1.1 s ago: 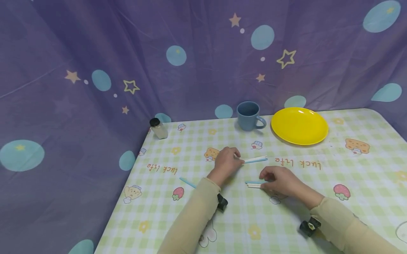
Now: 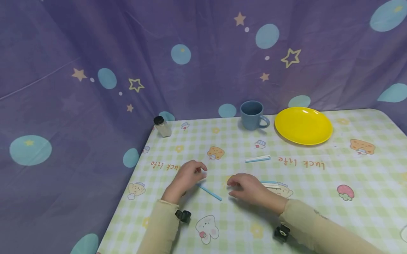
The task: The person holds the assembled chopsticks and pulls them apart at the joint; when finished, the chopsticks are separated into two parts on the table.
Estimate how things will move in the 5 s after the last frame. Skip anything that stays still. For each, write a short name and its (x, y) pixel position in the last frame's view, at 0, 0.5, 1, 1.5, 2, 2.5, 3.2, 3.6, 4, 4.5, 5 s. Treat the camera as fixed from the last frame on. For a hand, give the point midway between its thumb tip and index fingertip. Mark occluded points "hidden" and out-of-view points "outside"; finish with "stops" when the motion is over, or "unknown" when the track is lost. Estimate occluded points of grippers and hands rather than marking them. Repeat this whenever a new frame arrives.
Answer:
blue chopstick tip half: (202, 187) (196, 185) (197, 185) (209, 183) (224, 180) (235, 178) (240, 176) (242, 171) (239, 166) (242, 162) (251, 159)
blue chopstick handle half: (215, 195) (214, 195) (214, 193) (227, 184) (245, 180) (255, 179) (259, 179) (268, 173) (272, 170) (266, 172) (259, 177)
left hand: (202, 173) (192, 184) (192, 185) (201, 185) (220, 182) (238, 181) (246, 180) (242, 176) (237, 171) (236, 167) (243, 163)
right hand: (224, 190) (215, 199) (216, 198) (228, 185) (247, 180) (248, 180) (251, 179) (259, 174) (268, 169) (266, 176) (259, 178)

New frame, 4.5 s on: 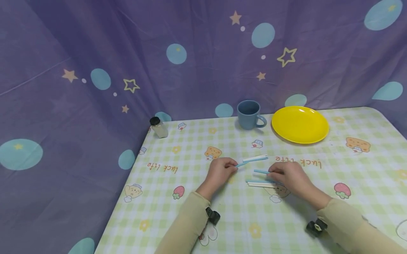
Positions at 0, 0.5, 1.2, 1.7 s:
blue chopstick tip half: (240, 165) (250, 161) (251, 160) (256, 160)
blue chopstick handle half: (263, 172) (257, 177) stops
left hand: (233, 167) (240, 163) (240, 161) (245, 162)

